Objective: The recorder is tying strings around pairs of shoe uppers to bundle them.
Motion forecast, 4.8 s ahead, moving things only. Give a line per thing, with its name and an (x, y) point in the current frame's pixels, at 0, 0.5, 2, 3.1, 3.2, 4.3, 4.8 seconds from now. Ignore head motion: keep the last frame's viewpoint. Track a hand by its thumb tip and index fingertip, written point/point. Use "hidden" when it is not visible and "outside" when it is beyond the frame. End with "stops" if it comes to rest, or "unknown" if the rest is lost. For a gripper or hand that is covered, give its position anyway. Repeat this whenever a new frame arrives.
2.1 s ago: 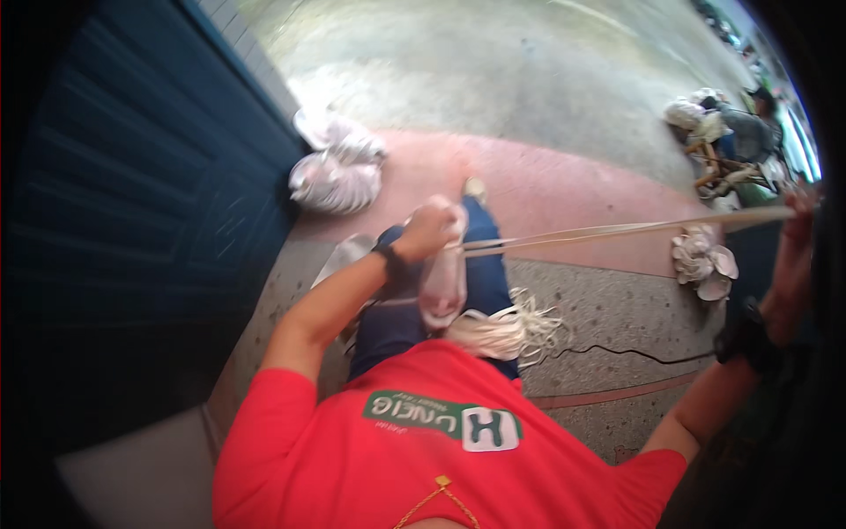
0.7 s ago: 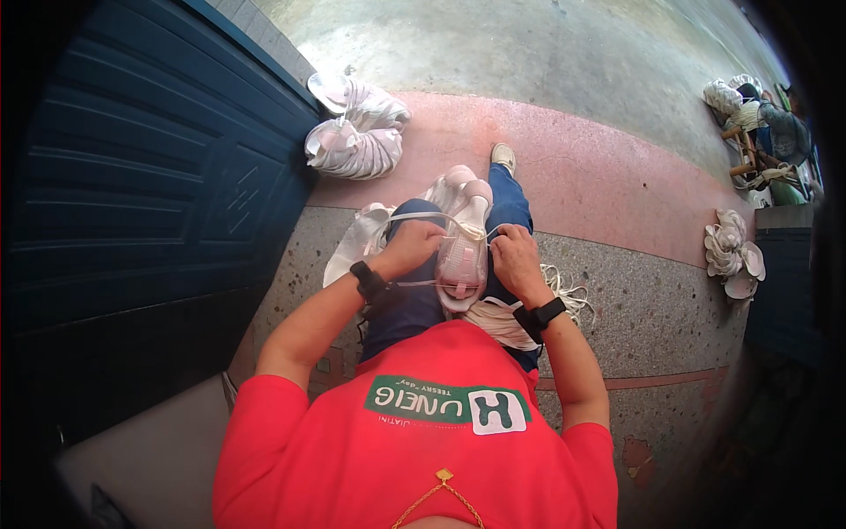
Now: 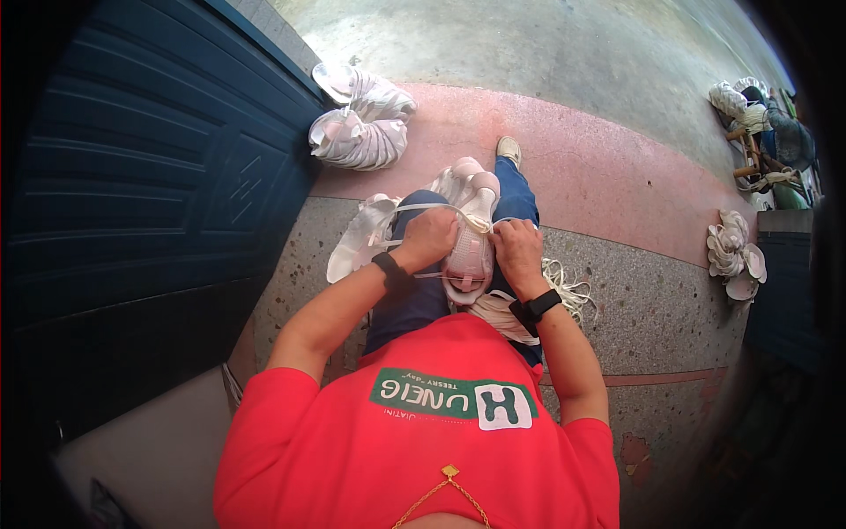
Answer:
flat white shoelace: (472, 222) (472, 225) (543, 253) (471, 218) (470, 218) (470, 221) (487, 230)
left hand: (456, 224)/(451, 227) (459, 239)/(452, 232) (484, 212)/(487, 204) (456, 207)/(461, 193) (456, 208)/(461, 195) (459, 222)/(451, 222) (451, 202)/(456, 196)
right hand: (494, 237)/(497, 237) (489, 251)/(498, 251) (779, 312)/(778, 309) (468, 234)/(472, 235) (468, 234)/(473, 235) (465, 234)/(467, 233) (592, 231)/(589, 251)

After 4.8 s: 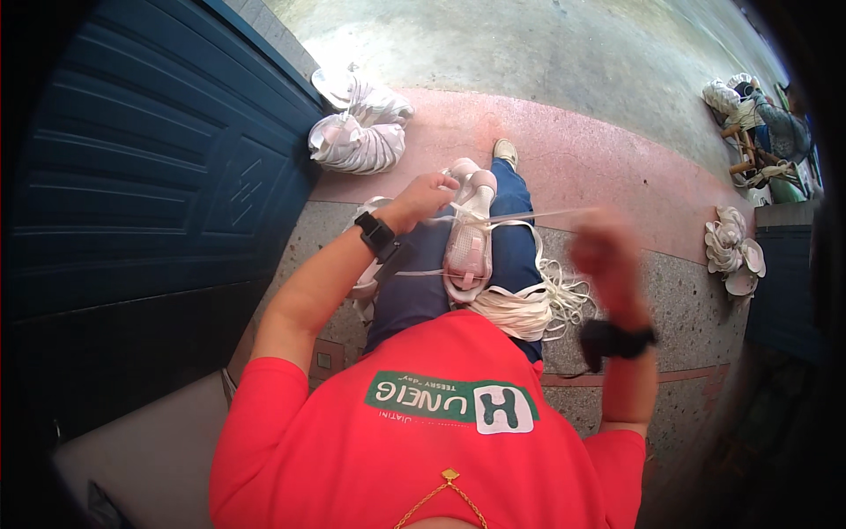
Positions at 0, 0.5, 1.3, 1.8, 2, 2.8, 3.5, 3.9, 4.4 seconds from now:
flat white shoelace: (492, 221) (623, 232) (475, 228) (473, 226) (473, 224) (476, 227) (478, 223) (487, 229) (481, 223)
left hand: (454, 198)/(458, 193) (512, 261)/(521, 259) (440, 229)/(442, 232) (444, 233)/(439, 235) (450, 231)/(443, 236) (458, 241)/(459, 237) (470, 241)/(469, 239) (461, 244)/(456, 244) (471, 247)/(475, 238)

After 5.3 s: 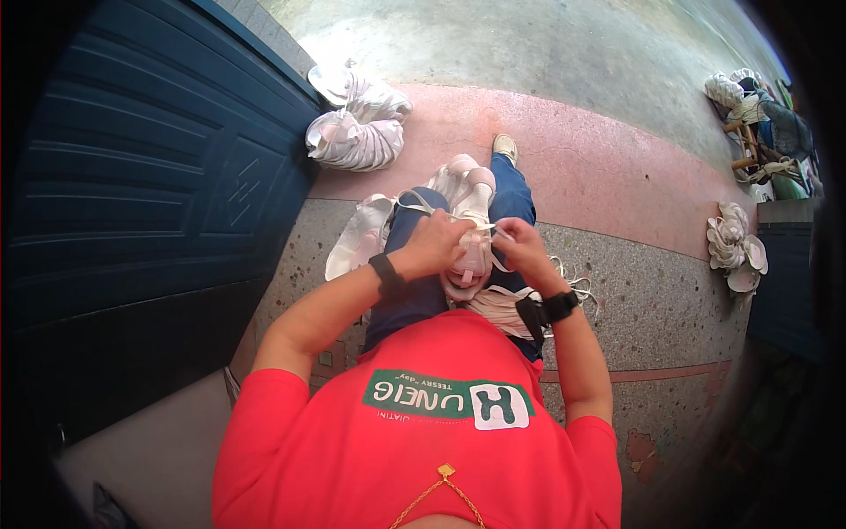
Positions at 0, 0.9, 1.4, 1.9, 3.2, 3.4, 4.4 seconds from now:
left hand: (464, 251)/(471, 226) (457, 264)/(469, 255) (465, 241)/(477, 212) (369, 222)/(371, 217) (452, 198)/(440, 212) (442, 198)/(435, 209) (449, 241)/(442, 237)
right hand: (492, 238)/(492, 230) (480, 245)/(480, 244) (482, 240)/(483, 225) (502, 220)/(502, 219) (521, 266)/(517, 271) (630, 289)/(613, 284) (486, 251)/(487, 232)

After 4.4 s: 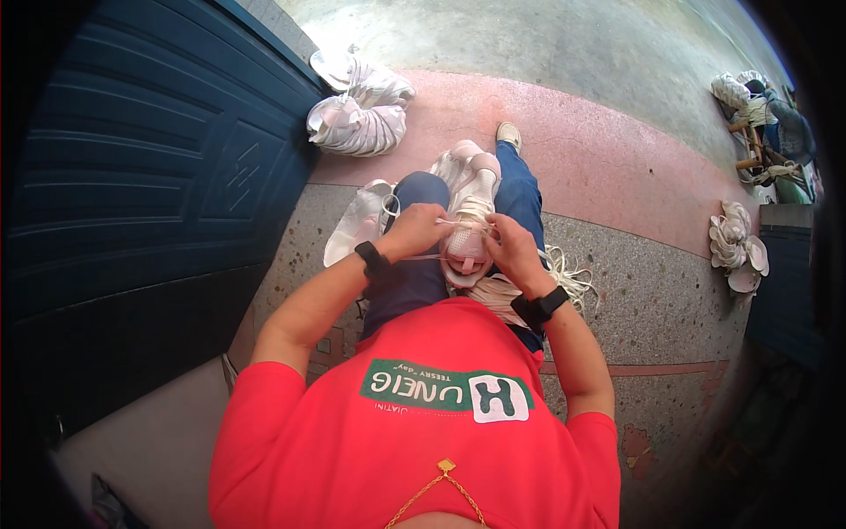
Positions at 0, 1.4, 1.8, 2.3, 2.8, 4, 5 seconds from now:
flat white shoelace: (469, 220) (467, 218) (464, 218) (484, 229) (473, 224) (472, 215) (475, 215)
left hand: (451, 227)/(443, 223) (451, 226)/(444, 224) (434, 209)/(422, 214) (428, 209)/(413, 221) (366, 133)/(370, 142) (441, 219)/(438, 219) (449, 233)/(451, 227)
right hand: (488, 238)/(490, 219) (485, 235)/(483, 220) (481, 222)/(481, 208) (686, 255)/(680, 244) (590, 255)/(588, 249) (495, 239)/(501, 243) (499, 244)/(499, 239)

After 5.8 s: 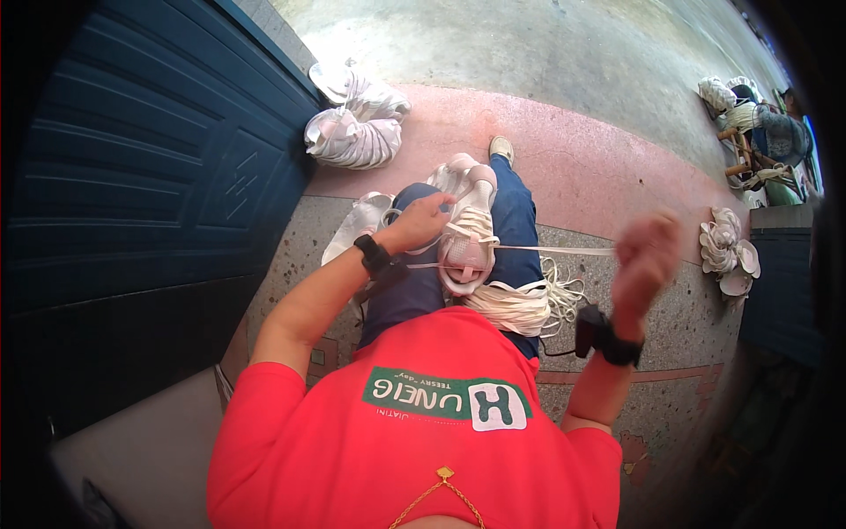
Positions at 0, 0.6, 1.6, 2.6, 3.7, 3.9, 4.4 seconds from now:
flat white shoelace: (488, 238) (471, 224) (523, 220) (477, 232) stops
left hand: (446, 219)/(452, 204) (443, 217)/(445, 199) (500, 255)/(509, 254) (432, 245)/(431, 243) (439, 238)/(434, 242) (440, 240)/(436, 243) (451, 247)/(443, 241)
right hand: (651, 222)/(640, 223) (458, 241)/(460, 240) (621, 161)/(609, 190) (503, 257)/(503, 256) (496, 258)/(496, 256) (493, 261)/(495, 259) (495, 260)/(492, 253)

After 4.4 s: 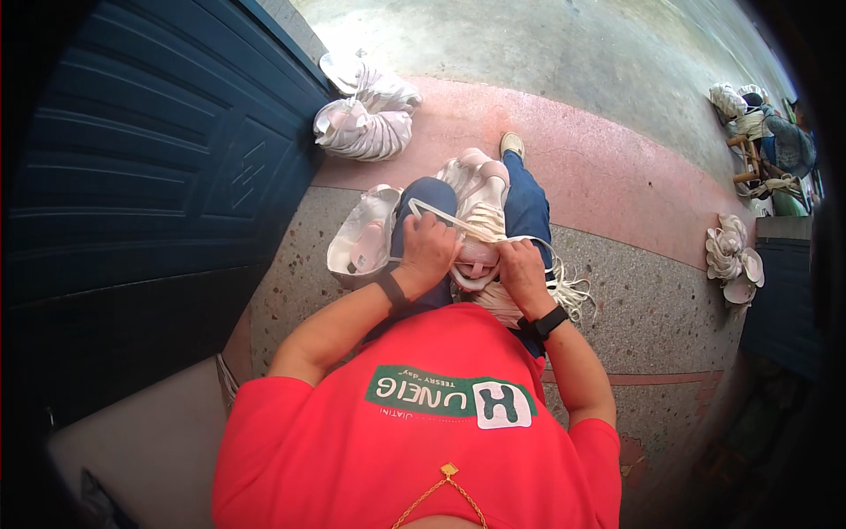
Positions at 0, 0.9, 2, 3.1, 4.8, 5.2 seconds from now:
flat white shoelace: (482, 227) (484, 225) (507, 221) (471, 231) hidden hidden
stack of laced shoe uppers: (364, 235) (364, 235) (364, 235) (356, 242) (355, 234) (329, 241)
stack of unlaced shoe uppers: (461, 173) (461, 173) (461, 173) (461, 173) (462, 242) (473, 231)
thin white bundling string: (428, 261) (428, 261) (428, 261) (428, 261) (405, 263) (388, 237)
flat white shoelace: hidden hidden hidden (607, 271) hidden (519, 278)
left hand: (459, 244)/(451, 237) (461, 251)/(458, 241) (519, 194)/(517, 201) (332, 240)/(329, 243) (377, 258)/(384, 256) (347, 225)/(346, 208)
right hand: (502, 258)/(500, 251) (499, 257)/(497, 256) (519, 196)/(513, 191) (652, 229)/(635, 236) (484, 224)/(481, 236) (502, 208)/(489, 209)

